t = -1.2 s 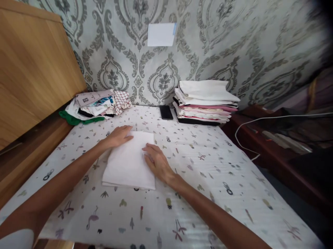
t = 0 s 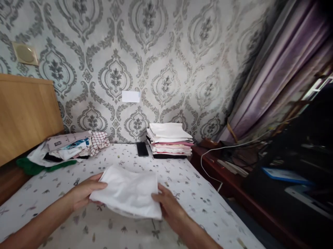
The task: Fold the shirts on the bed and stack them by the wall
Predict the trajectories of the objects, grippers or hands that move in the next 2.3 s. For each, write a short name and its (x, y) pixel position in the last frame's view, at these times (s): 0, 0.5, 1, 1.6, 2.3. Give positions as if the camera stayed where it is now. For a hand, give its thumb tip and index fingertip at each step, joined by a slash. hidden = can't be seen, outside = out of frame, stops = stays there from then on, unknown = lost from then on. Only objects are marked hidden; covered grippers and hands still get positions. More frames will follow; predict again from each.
folded white shirt: (129, 191) (172, 123) (171, 131) stops
mauve T-shirt with black logos: (67, 140) (67, 140) (67, 140) (73, 135) (93, 174)
right hand: (150, 196)/(146, 183) (187, 123)/(187, 119) (160, 133)/(160, 132) (152, 139)/(149, 138) (104, 180)/(104, 183)

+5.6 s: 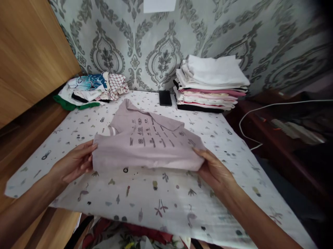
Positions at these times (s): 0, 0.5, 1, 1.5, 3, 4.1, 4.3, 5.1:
mauve T-shirt with black logos: (147, 140) (145, 151) (144, 146) (145, 143) (143, 145) (148, 145) stops
left hand: (103, 148)/(100, 148) (114, 116)/(110, 116) (120, 100)/(120, 101) (119, 104)/(118, 102) (131, 154)/(133, 138) (133, 110)/(135, 110) (150, 112)/(151, 114) (157, 122)/(160, 118)
right hand: (190, 147)/(188, 141) (177, 141)/(172, 132) (185, 114)/(180, 113) (182, 114)/(182, 116) (146, 159)/(143, 144) (187, 112)/(184, 117) (181, 109)/(183, 115) (178, 105)/(182, 109)

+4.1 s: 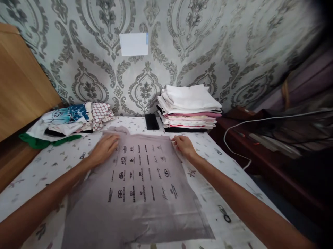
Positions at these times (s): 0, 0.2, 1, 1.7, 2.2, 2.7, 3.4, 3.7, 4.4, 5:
mauve T-shirt with black logos: (138, 181) (137, 181) (139, 180) (139, 181) (137, 181) (138, 186) (139, 193) (139, 195) (134, 197) (134, 196)
left hand: (117, 142)/(120, 141) (136, 142)/(138, 143) (145, 152)/(148, 145) (124, 141)/(126, 137) (114, 130)/(113, 128) (106, 136)/(106, 135) (102, 172)/(107, 174) (106, 176)/(112, 171) (102, 159)/(106, 155) (114, 178)/(112, 173)
right hand: (174, 137)/(171, 143) (167, 134)/(170, 141) (164, 130)/(169, 134) (153, 145)/(150, 140) (162, 135)/(159, 134) (168, 144)/(165, 144) (172, 153)/(167, 153) (173, 153)/(169, 153) (128, 167)/(124, 172) (124, 164)/(123, 166)

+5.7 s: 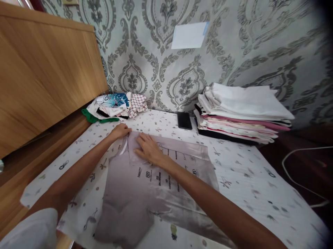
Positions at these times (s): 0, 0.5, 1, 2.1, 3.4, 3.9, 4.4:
left hand: (130, 130)/(128, 133) (129, 129)/(126, 133) (129, 132)/(128, 134) (128, 129)/(128, 129) (132, 148)/(133, 138) unknown
right hand: (136, 150)/(136, 140) (129, 151)/(131, 140) (133, 144)/(135, 140) (128, 144)/(127, 136) (219, 176)/(216, 166) (240, 248)/(224, 233) (234, 232)/(225, 223)

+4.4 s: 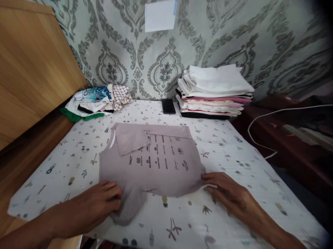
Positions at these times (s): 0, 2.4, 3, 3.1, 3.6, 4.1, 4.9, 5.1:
mauve T-shirt with black logos: (149, 160) (151, 146) (146, 146) (146, 146) (145, 147) (149, 146) (152, 146) (152, 146)
left hand: (107, 211)/(110, 221) (122, 143)/(121, 142) (117, 148)/(117, 145) (116, 149)/(116, 145) (105, 150)/(106, 144) (131, 151)/(135, 148) (129, 155)/(128, 142) (127, 150)/(126, 139)
right hand: (209, 188)/(203, 184) (173, 145)/(170, 143) (131, 135)/(129, 133) (133, 133)/(129, 131) (130, 132)/(131, 127) (139, 136)/(130, 127) (128, 157)/(128, 142) (131, 155)/(128, 143)

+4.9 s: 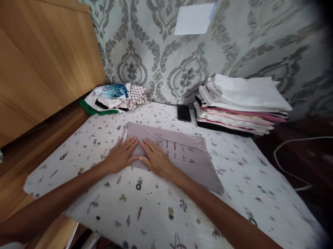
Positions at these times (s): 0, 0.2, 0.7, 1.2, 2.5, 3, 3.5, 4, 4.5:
mauve T-shirt with black logos: (164, 151) (164, 151) (164, 151) (164, 151) (164, 151) (164, 152) (174, 153) (153, 148) (148, 147)
left hand: (139, 156)/(139, 142) (137, 151)/(137, 139) (150, 151)/(151, 140) (195, 157)/(192, 143) (160, 147)/(159, 136) (198, 138)/(204, 139) (192, 127)/(196, 125) (160, 123)/(158, 124) (153, 127)/(152, 124)
right hand: (138, 157)/(139, 142) (141, 156)/(139, 144) (172, 165)/(171, 152) (208, 174)/(205, 162) (214, 176)/(218, 174) (218, 179)/(222, 183) (207, 165)/(209, 166) (152, 159)/(151, 158) (147, 160)/(143, 160)

